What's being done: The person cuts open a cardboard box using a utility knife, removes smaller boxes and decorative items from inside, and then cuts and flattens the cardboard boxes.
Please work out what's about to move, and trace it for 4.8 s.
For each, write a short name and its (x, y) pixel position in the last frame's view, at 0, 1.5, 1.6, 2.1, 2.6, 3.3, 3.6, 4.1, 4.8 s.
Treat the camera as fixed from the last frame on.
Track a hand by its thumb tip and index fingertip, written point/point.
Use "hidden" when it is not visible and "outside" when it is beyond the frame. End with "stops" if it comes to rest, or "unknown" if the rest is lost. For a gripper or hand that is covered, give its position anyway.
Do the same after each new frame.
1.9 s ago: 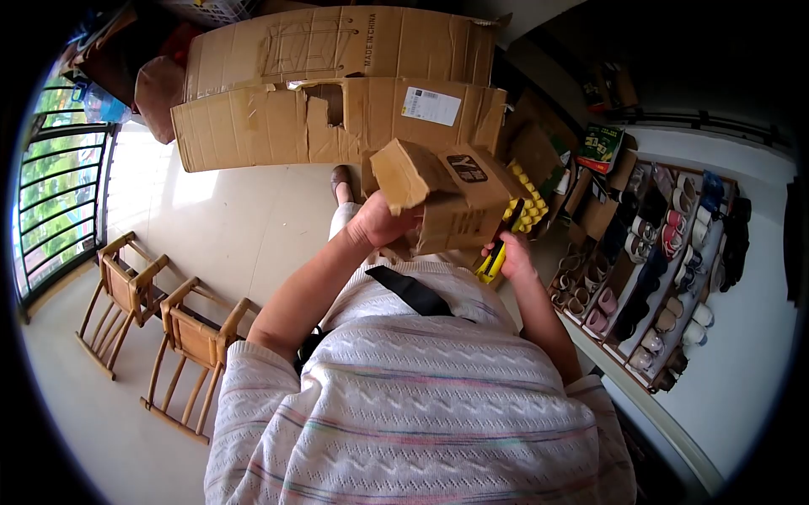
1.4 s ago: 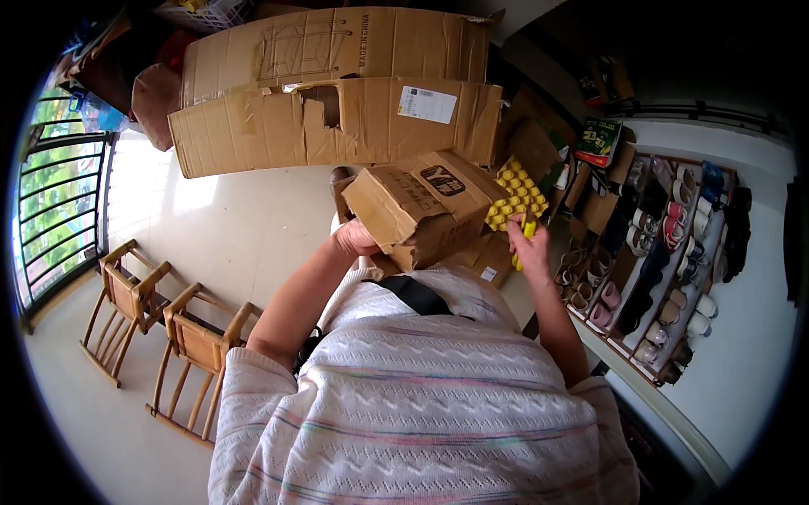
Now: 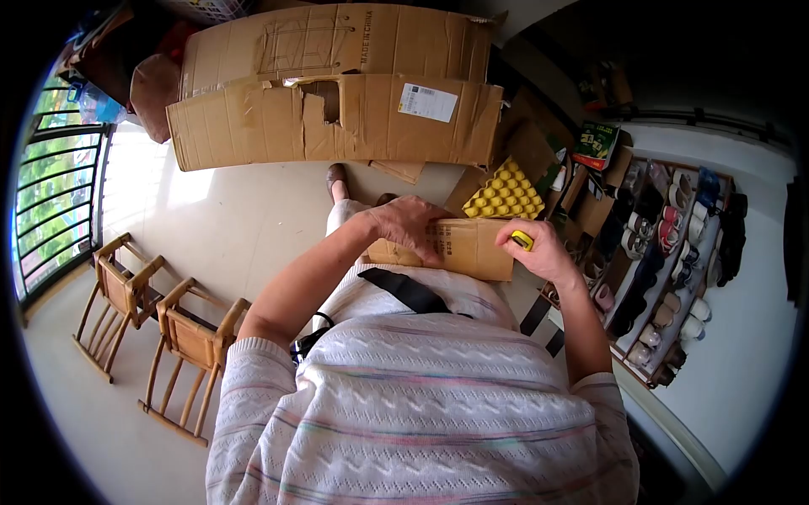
small brown cardboard box: (442, 246) (437, 188) (435, 186) (429, 172) (457, 141) (564, 100) (578, 94) (528, 59) hidden
yellow utility knife: (522, 240) (519, 232) (520, 235) (506, 227) (520, 219) (589, 164) (592, 148) (553, 171) (506, 197)
left hand: (434, 264)/(453, 222) (386, 176)/(393, 169) (386, 175)/(392, 168) (382, 169)/(388, 166) (401, 141)/(405, 143) (401, 137)/(398, 138) (394, 147)/(390, 147) (356, 188)/(352, 184) (373, 324)/(379, 323)
right hand: (509, 247)/(504, 241) (499, 210)/(499, 196) (502, 214)/(501, 203) (488, 210)/(489, 201) (507, 193)/(512, 192) (588, 133)/(590, 129) (596, 119)/(597, 119) (538, 152)/(535, 152) (502, 197)/(497, 193)

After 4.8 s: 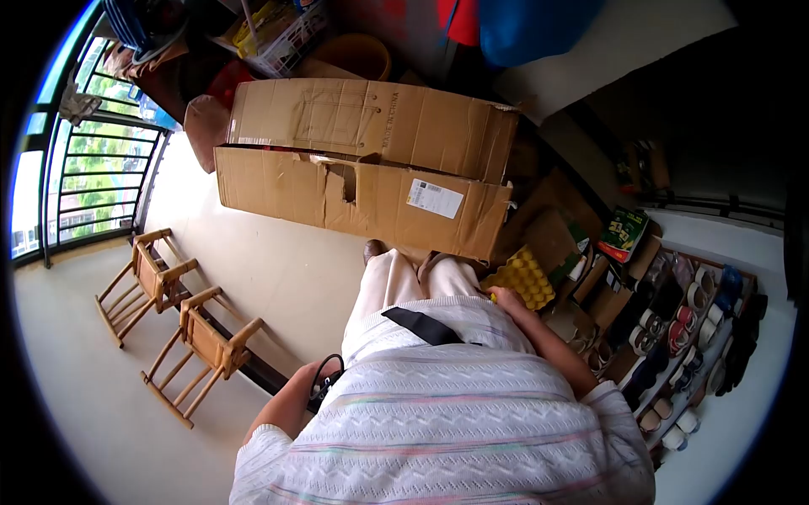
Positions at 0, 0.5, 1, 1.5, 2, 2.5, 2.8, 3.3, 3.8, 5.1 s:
yellow utility knife: (493, 298) (480, 314) (466, 329) (453, 344) (453, 326) (457, 323) (462, 320) (440, 317) (435, 315) (439, 294)
large long cardboard box: (367, 162) (367, 162) (357, 160) (350, 189) (348, 199) (341, 201) (337, 194) (312, 180) (302, 180) (270, 174)
red round paper-cut decoration with gold flower: hidden hidden hidden (289, 172) (289, 172) (289, 172) (289, 172) (289, 172) (291, 170) (318, 221)
left hand: (344, 383)/(350, 383) (331, 292)/(332, 284) (348, 172)/(354, 155) (324, 274)/(326, 275) (320, 301)/(331, 294) (310, 236)/(314, 231) (285, 210)/(285, 208) (272, 186)/(267, 187) (280, 182)/(280, 188) (300, 236)/(302, 238)
right hand: (489, 298)/(487, 292) (459, 301)/(459, 300) (438, 340)/(441, 339) (443, 344)/(448, 335) (443, 326)/(449, 311) (446, 324)/(450, 318) (448, 320)/(451, 312) (427, 317)/(435, 311) (422, 317)/(431, 311) (417, 278)/(424, 275)

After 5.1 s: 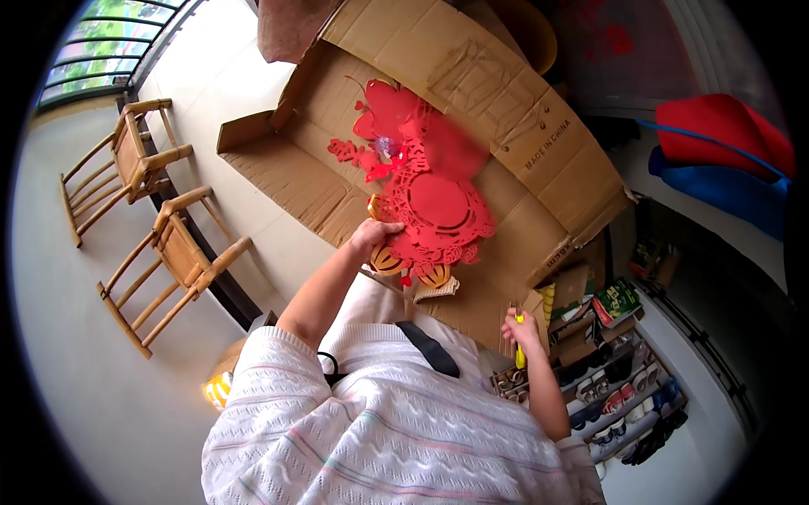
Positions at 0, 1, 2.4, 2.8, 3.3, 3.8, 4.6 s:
yellow utility knife: (520, 338) (497, 342) hidden (527, 361) (524, 360) (519, 360) (549, 360)
red round paper-cut decoration with gold flower: (432, 215) (491, 272) (530, 294) (532, 291) (529, 290) (525, 291) (561, 289)
left hand: (402, 223)/(402, 225) (435, 220)/(431, 210) (432, 218)/(441, 214) (428, 224)/(431, 223) (427, 231)/(431, 224) (416, 225)/(425, 209) (386, 200)/(392, 180)
right hand: (506, 316)/(508, 311) (509, 306)/(507, 295) (546, 333)/(555, 314) (548, 327)/(555, 311) (542, 326)/(551, 311) (536, 327)/(547, 312) (571, 329)/(583, 314)

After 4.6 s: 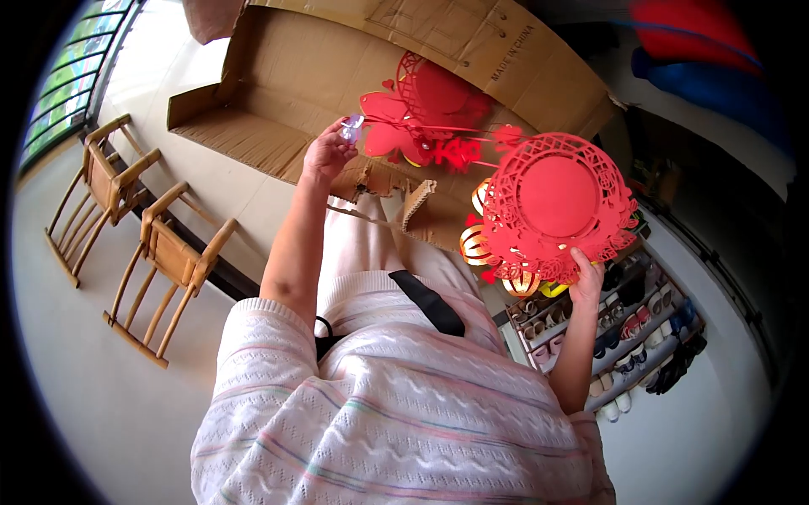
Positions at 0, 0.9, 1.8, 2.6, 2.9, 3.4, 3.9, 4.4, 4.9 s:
yellow utility knife: (555, 288) (546, 294) (534, 300) (532, 296) (539, 279) (545, 280) (569, 285) (571, 283) (513, 247)
red round paper-cut decoration with gold flower: (556, 207) (532, 224) (534, 212) (540, 213) (573, 233) (603, 270) (629, 254) (652, 259) (607, 197)
red round paper-cut decoration with gold character: (432, 98) (432, 98) (447, 93) (480, 126) (564, 187) (561, 210) (506, 152) (498, 143) (546, 174)
left hand: (344, 141)/(347, 119) (371, 155)/(370, 147) (407, 111)/(383, 86) (449, 146)/(450, 138) (510, 223)/(507, 211) (530, 211)/(531, 205) (447, 149)/(454, 142) (434, 158)/(442, 146) (494, 229)/(512, 195)
right hand: (574, 251)/(586, 233) (557, 255)/(567, 239) (544, 267)/(555, 254) (544, 263)/(551, 252) (545, 244)/(551, 231) (552, 246)/(555, 233) (581, 256)/(584, 240) (581, 252)/(583, 240) (519, 207)/(528, 192)

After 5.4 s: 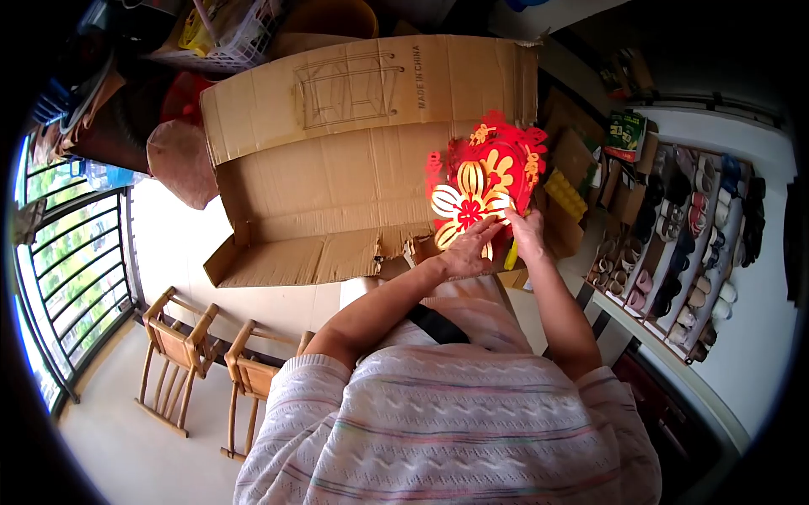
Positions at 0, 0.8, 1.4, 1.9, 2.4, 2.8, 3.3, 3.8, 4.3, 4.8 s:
yellow utility knife: (514, 249) (634, 310) (610, 309) (604, 268) (574, 256) (613, 244) (628, 294) (597, 392) (600, 432) (643, 346)
large long cardboard box: (367, 159) (421, 170) (431, 151) (425, 165) (431, 172) (437, 193) (433, 229) (452, 285) (478, 330) (464, 327)
red round paper-cut decoration with gold flower: (487, 181) (638, 264) (607, 269) (574, 225) stops
red round paper-cut decoration with gold character: (496, 167) (660, 260) (626, 265) hidden hidden hidden hidden hidden hidden hidden
left hand: (489, 265)/(503, 222) (458, 283)/(457, 255) (462, 252)/(459, 240) (465, 274)/(467, 261) (457, 296)/(462, 279) (468, 323)/(472, 288) (476, 332)/(489, 301) (460, 358)/(476, 335) (404, 347)/(359, 389) (267, 447)/(262, 440)
right hand: (506, 208)/(510, 202) (654, 287)/(659, 279) (622, 282)/(625, 281) (617, 232)/(606, 231) (573, 230)/(571, 221) (597, 253)/(599, 240) (613, 296)/(618, 292) (587, 388)/(590, 391) (592, 429)/(594, 432) (634, 345)/(637, 347)

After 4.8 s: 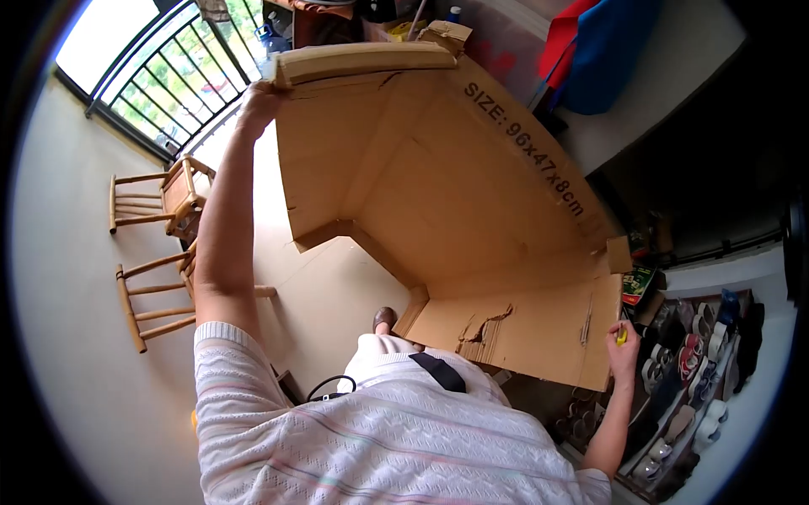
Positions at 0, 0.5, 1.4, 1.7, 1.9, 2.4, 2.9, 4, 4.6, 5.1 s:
yellow utility knife: (622, 335) (615, 302) (506, 303) (485, 287) (496, 245) (447, 239) (420, 246) (496, 210) (491, 251) (456, 197)
large long cardboard box: (449, 202) (375, 210) (368, 207) (375, 203) (357, 192) (369, 198) (375, 193) (348, 186) (349, 198) (353, 223)
left hand: (292, 92)/(293, 93) (195, 197)/(197, 192) (281, 244)/(268, 211) (279, 240)/(268, 208) (271, 231)/(262, 201) (318, 251)/(294, 200) (369, 259)/(367, 227) (343, 265)/(349, 251) (340, 266)/(334, 241) (346, 310)/(345, 294)
right hand: (610, 335)/(614, 334) (599, 303)/(602, 300) (478, 303)/(498, 273) (458, 296)/(458, 260) (458, 259)/(465, 241) (415, 252)/(427, 239) (388, 258)/(400, 243) (467, 232)/(465, 195) (459, 261)/(465, 251) (440, 222)/(439, 187)

